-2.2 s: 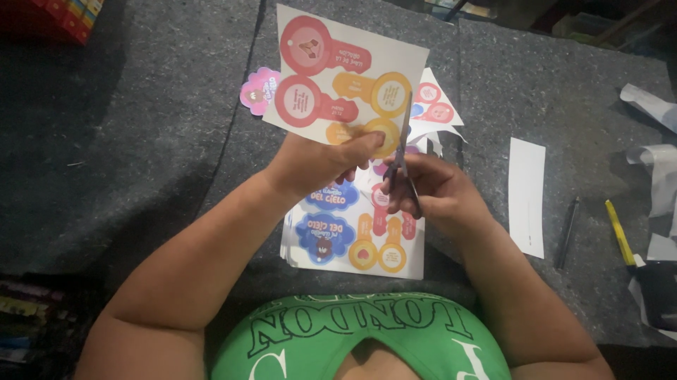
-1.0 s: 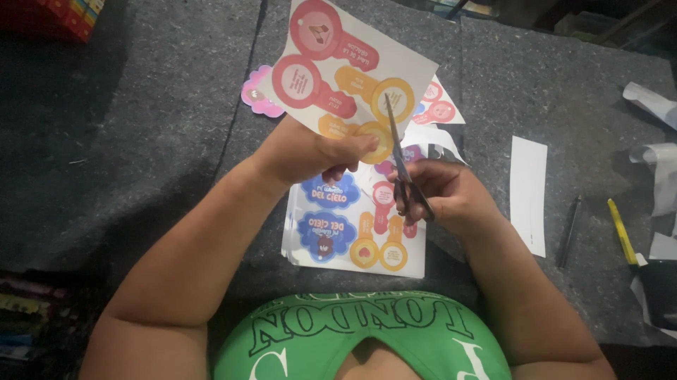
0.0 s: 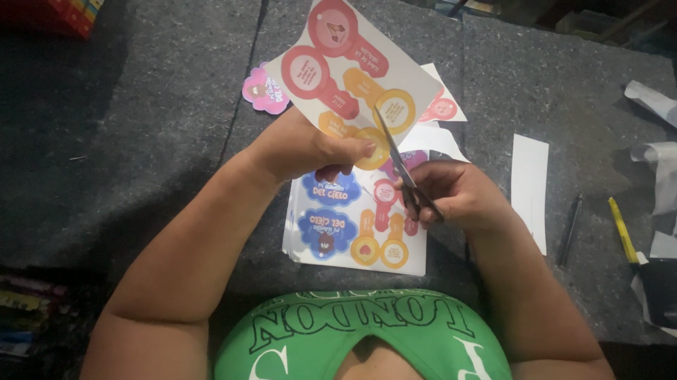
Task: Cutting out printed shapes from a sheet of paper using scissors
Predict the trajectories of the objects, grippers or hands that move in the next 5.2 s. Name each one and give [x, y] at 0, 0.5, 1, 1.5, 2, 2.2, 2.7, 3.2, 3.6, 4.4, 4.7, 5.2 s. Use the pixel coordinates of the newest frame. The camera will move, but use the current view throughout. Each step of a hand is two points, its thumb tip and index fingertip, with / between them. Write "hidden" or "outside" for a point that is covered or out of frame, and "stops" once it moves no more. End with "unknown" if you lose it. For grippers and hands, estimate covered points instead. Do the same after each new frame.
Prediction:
paper sheet with red and yellow key shapes: [353, 82] [364, 92] [362, 91] [365, 93] [377, 91] [386, 85] [412, 95] [423, 115] [422, 114] [413, 104] [391, 109] [381, 143]
black-handled scissors: [399, 163] [401, 168] [401, 167] [407, 164] [416, 159] [424, 152] [460, 125] [467, 117] [464, 116] [456, 121] [438, 133] [423, 142]
left hand: [368, 151]/[364, 142] [372, 162]/[372, 153] [372, 161]/[373, 154] [388, 157]/[379, 157] [346, 100]/[355, 127] [350, 88]/[351, 95] [379, 134]/[379, 137] [409, 176]/[393, 182] [408, 176]/[388, 184] [389, 158]/[383, 155] [338, 89]/[385, 93] [381, 136]/[383, 132]
right hand: [420, 220]/[406, 193] [421, 221]/[399, 190] [421, 219]/[399, 191] [420, 218]/[405, 189] [432, 211]/[411, 182] [434, 204]/[413, 168] [442, 177]/[441, 138] [434, 173]/[444, 130] [433, 171]/[444, 123] [440, 166]/[444, 140] [434, 182]/[432, 156] [428, 194]/[425, 171]

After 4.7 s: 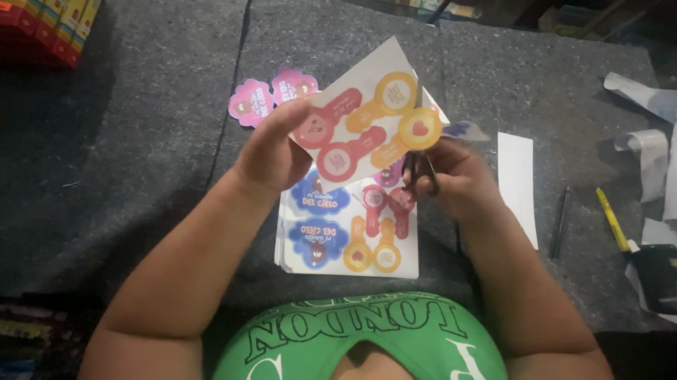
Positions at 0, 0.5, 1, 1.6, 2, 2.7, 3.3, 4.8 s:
paper sheet with red and yellow key shapes: [366, 118] [362, 150] [355, 167] [368, 162] [373, 163] [366, 163] [353, 167] [359, 162]
black-handled scissors: [419, 137] [405, 147] [399, 157] [400, 143] [398, 138] [395, 143] [393, 150] [392, 142]
left hand: [314, 102]/[360, 103] [360, 144]/[363, 140] [359, 142]/[354, 142] [366, 140]/[369, 140] [370, 140]/[373, 139] [365, 145]/[369, 142] [357, 152]/[359, 148] [359, 143]/[359, 140]
right hand: [418, 184]/[415, 160] [413, 197]/[409, 175] [419, 203]/[389, 176] [400, 196]/[388, 163] [401, 198]/[388, 162] [398, 194]/[391, 166] [411, 196]/[401, 175] [394, 193]/[388, 161]

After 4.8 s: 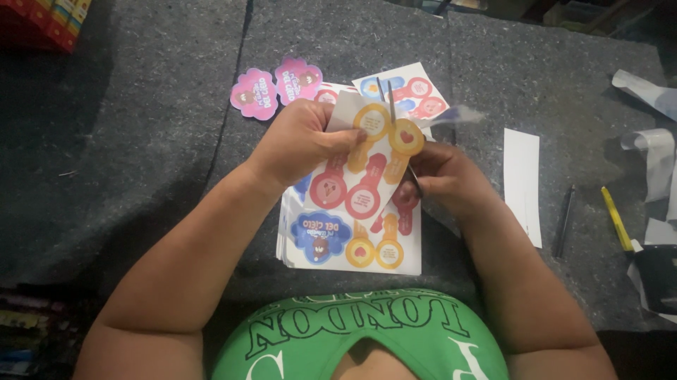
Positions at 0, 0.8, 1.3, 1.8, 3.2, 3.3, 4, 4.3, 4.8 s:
paper sheet with red and yellow key shapes: [364, 157] [358, 160] [353, 161] [345, 165] [341, 174] [341, 174] [346, 184] [343, 184] [337, 188]
black-handled scissors: [398, 137] [395, 139] [394, 142] [395, 150] [394, 158] [394, 158] [398, 161] [397, 162] [399, 169]
left hand: [365, 138]/[364, 135] [363, 141]/[360, 136] [361, 149]/[361, 141] [354, 153]/[355, 141] [345, 159]/[349, 149] [348, 160]/[350, 148] [350, 167]/[352, 157] [345, 169]/[350, 159] [351, 186]/[357, 177]
right hand: [399, 189]/[394, 156] [401, 192]/[396, 161] [404, 193]/[398, 169] [412, 192]/[402, 170] [421, 197]/[402, 178] [416, 200]/[394, 180] [419, 203]/[403, 176] [417, 205]/[401, 176] [419, 209]/[396, 178]

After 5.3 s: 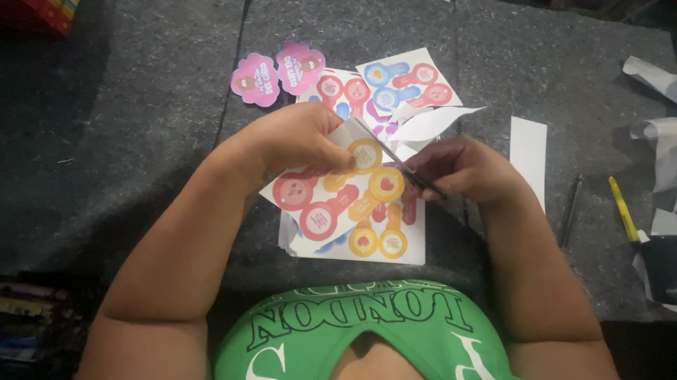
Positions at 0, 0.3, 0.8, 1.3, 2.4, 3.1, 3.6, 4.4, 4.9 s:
paper sheet with red and yellow key shapes: [333, 179] [361, 138] [366, 82] [366, 82] [371, 94] [373, 95] [371, 94] [365, 79] [364, 63]
black-handled scissors: [402, 165] [416, 141] [421, 131] [422, 121] stops
left hand: [351, 174]/[353, 169] [322, 63]/[362, 105] [386, 156]/[400, 129] [375, 111]/[384, 107] [381, 122]/[389, 125] [401, 132]/[405, 154] [397, 134]/[401, 151] [379, 118]/[387, 144] [369, 106]/[375, 131]
right hand: [428, 195]/[407, 177] [429, 183]/[414, 182] [411, 164]/[418, 136] [409, 165]/[413, 129] [403, 166]/[411, 128] [403, 161]/[414, 126] [407, 165]/[416, 131] [405, 165]/[412, 132] [409, 164]/[411, 136]

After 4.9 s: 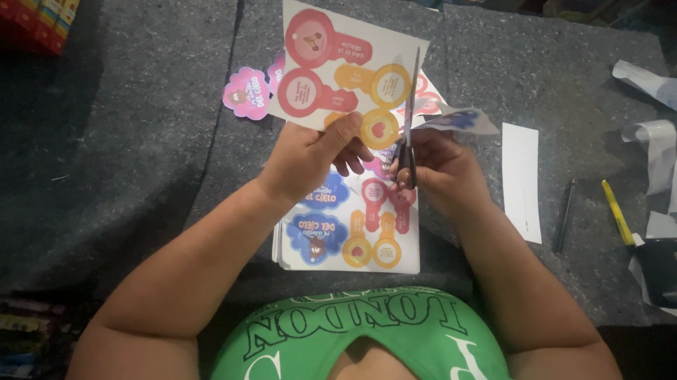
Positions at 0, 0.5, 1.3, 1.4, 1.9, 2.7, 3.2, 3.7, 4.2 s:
paper sheet with red and yellow key shapes: [349, 76] [344, 67] [353, 75] [354, 75] [354, 74] [351, 64] [346, 60] [341, 61] [350, 82]
black-handled scissors: [408, 129] [407, 131] [407, 130] [408, 126] [409, 127] [405, 132] [403, 133] [398, 137] [395, 144]
left hand: [355, 118]/[363, 142] [349, 104]/[359, 147] [354, 118]/[355, 150] [352, 119]/[354, 147] [354, 118]/[356, 145] [344, 108]/[349, 128] [340, 96]/[343, 122] [337, 97]/[340, 116] [355, 119]/[358, 121]
right hand: [398, 173]/[400, 145] [399, 177]/[397, 145] [402, 175]/[393, 142] [405, 175]/[395, 137] [405, 177]/[396, 138] [403, 182]/[397, 150] [407, 180]/[400, 151] [398, 185]/[393, 155] [394, 194]/[389, 156]

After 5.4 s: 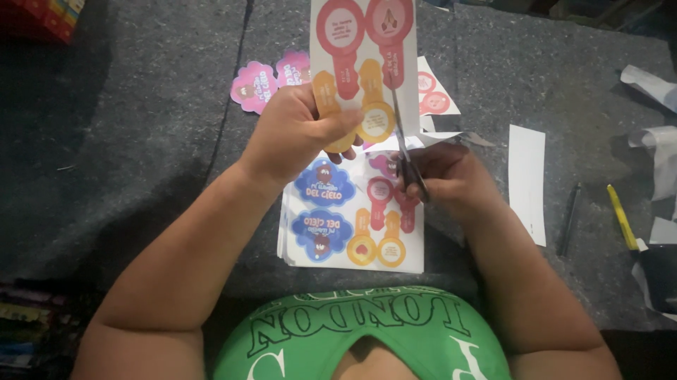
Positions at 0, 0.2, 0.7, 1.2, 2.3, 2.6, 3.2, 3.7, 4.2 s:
paper sheet with red and yellow key shapes: [364, 70] [366, 67] [368, 64] [378, 57] [371, 69] [370, 65] [370, 68] [371, 64] [379, 58]
left hand: [361, 112]/[365, 108] [356, 106]/[361, 102] [349, 96]/[358, 89] [370, 117]/[369, 128] [378, 126]/[371, 156] [376, 123]/[373, 153] [378, 125]/[375, 153] [375, 124]/[371, 151] [372, 119]/[371, 143]
right hand: [407, 191]/[403, 161] [411, 194]/[397, 162] [408, 196]/[397, 169] [391, 189]/[393, 173] [386, 188]/[382, 165] [386, 194]/[380, 163] [383, 195]/[379, 172] [382, 189]/[382, 158] [388, 192]/[386, 169]

